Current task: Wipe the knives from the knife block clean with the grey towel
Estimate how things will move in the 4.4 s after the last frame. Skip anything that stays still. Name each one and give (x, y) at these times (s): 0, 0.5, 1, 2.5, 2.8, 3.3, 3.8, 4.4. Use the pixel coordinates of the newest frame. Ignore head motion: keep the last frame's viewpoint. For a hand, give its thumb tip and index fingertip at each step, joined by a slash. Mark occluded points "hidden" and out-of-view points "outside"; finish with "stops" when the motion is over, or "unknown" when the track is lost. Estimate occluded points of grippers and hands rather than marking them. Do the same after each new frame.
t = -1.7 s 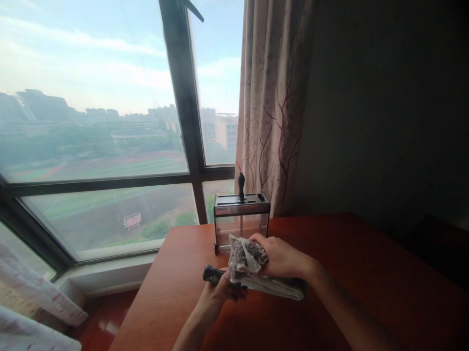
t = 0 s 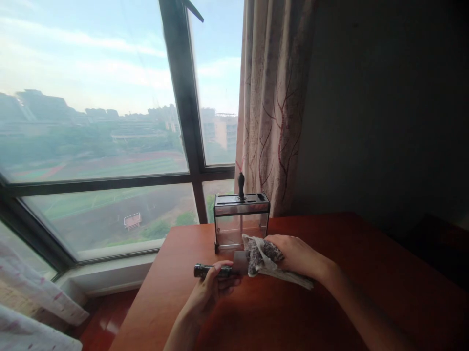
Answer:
steel cleaver with black handle: (242, 263) (242, 267) (246, 263) (248, 251) (249, 249) (257, 247) (258, 244) (253, 244)
grey towel: (265, 258) (251, 262) (275, 258) (291, 259) (277, 262) (291, 250) (275, 255) (267, 256)
left hand: (223, 264)/(230, 265) (231, 269)/(235, 267) (223, 267)/(230, 265) (225, 263)/(230, 259) (228, 263)/(236, 258) (228, 263)/(239, 258) (233, 264)/(232, 251) (231, 262)/(237, 254)
right hand: (275, 263)/(267, 252) (263, 266)/(256, 254) (279, 262)/(276, 257) (300, 246)/(285, 243) (289, 250)/(271, 241) (303, 241)/(285, 229) (283, 245)/(274, 239) (274, 247)/(267, 242)

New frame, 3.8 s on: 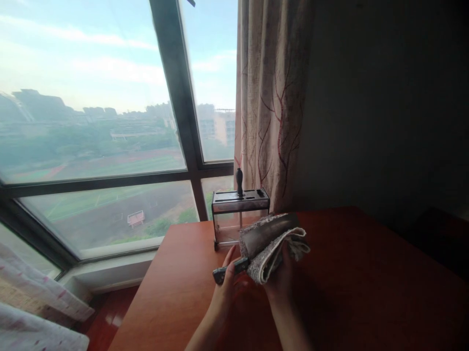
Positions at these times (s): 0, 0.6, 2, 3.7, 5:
steel cleaver with black handle: (257, 241) (252, 241) (253, 235) (238, 249) (223, 254)
grey towel: (275, 252) (267, 253) (256, 251) (239, 267) (208, 261)
left hand: (232, 262)/(232, 248) (230, 260)/(237, 251) (227, 259)/(229, 251) (242, 279)/(237, 258) (199, 253)/(200, 247)
right hand: (283, 242)/(274, 236) (274, 244)/(267, 239) (261, 244)/(257, 238) (262, 260)/(261, 248) (241, 281)/(243, 288)

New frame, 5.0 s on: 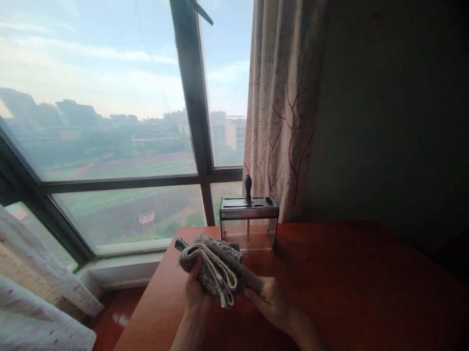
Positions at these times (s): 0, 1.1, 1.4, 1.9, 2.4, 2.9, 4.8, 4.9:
steel cleaver with black handle: (228, 262) (232, 267) (228, 275) (229, 274) (233, 260) (235, 261) (231, 280) (229, 279)
grey towel: (213, 268) (215, 274) (211, 272) (200, 271) (206, 260) (207, 264) (202, 261) (199, 261)
left hand: (204, 259)/(206, 252) (216, 260)/(221, 254) (207, 258)/(214, 254) (199, 260)/(197, 256) (203, 252)/(207, 248) (206, 257)/(207, 253) (197, 252)/(197, 246) (195, 251)/(195, 246)
right hand: (246, 293)/(248, 301) (245, 302)/(248, 323) (239, 310)/(246, 327) (245, 302)/(252, 315) (260, 278)/(254, 298) (258, 281)/(259, 296) (251, 300)/(241, 296) (253, 298)/(243, 297)

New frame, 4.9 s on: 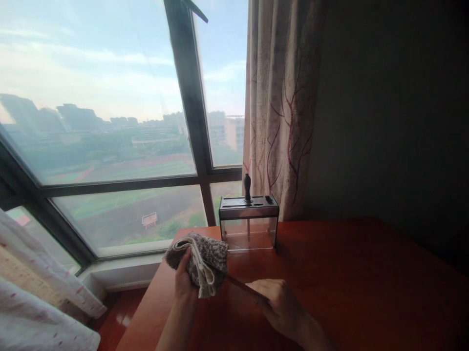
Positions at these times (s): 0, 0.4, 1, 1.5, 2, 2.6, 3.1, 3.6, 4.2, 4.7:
steel cleaver with black handle: (230, 279) (235, 265) (245, 259) (247, 255) (256, 244) (256, 249) (252, 256) (249, 262) (248, 259) (243, 261)
grey towel: (199, 261) (196, 261) (201, 274) (204, 267) (213, 271) (202, 265) (212, 266) (211, 268) (206, 266) (204, 264)
left hand: (195, 252)/(195, 246) (195, 251)/(191, 247) (192, 262)/(193, 262) (197, 255)/(201, 253) (201, 259)/(208, 252) (185, 255)/(197, 245) (211, 257)/(212, 253) (211, 257)/(207, 252) (203, 258)/(205, 253) (203, 256)/(201, 252)
right hand: (254, 298)/(244, 297) (268, 278)/(266, 293) (283, 256)/(277, 263) (287, 257)/(279, 265) (298, 251)/(290, 260) (299, 251)/(292, 261) (292, 256)/(289, 268) (288, 262)/(290, 286) (285, 256)/(284, 276) (278, 264)/(281, 283)

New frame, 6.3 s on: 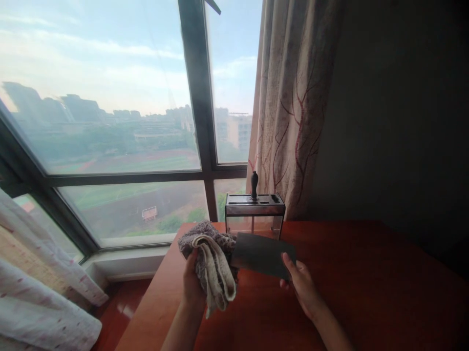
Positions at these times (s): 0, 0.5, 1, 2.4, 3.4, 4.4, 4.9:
steel cleaver with black handle: (248, 253) (251, 260) (244, 254) (236, 263) (239, 267) (242, 284) (239, 288)
grey towel: (210, 263) hidden hidden (203, 262) (210, 261) (220, 264) (217, 264)
right hand: (285, 255)/(279, 268) (286, 255)/(285, 266) (282, 263)/(279, 284) (265, 272)/(263, 297) (259, 290)/(262, 299) (253, 303)/(258, 315) (249, 313)/(251, 317)

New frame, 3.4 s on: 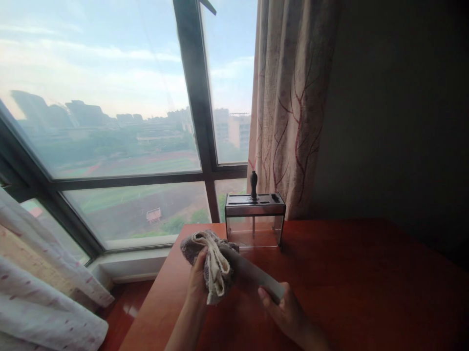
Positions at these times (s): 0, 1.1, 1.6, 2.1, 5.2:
steel cleaver with black handle: (240, 267) (243, 284) (240, 288) (233, 278) (248, 272)
grey towel: (211, 261) (221, 264) (219, 264) (198, 260) (221, 267)
left hand: (212, 249)/(216, 245) (221, 249)/(227, 244) (216, 251)/(223, 249) (195, 248)/(199, 243) (217, 251)/(226, 246)
right hand: (260, 290)/(264, 299) (254, 304)/(260, 316) (250, 313)/(253, 318) (253, 309)/(256, 313) (263, 292)/(263, 306)

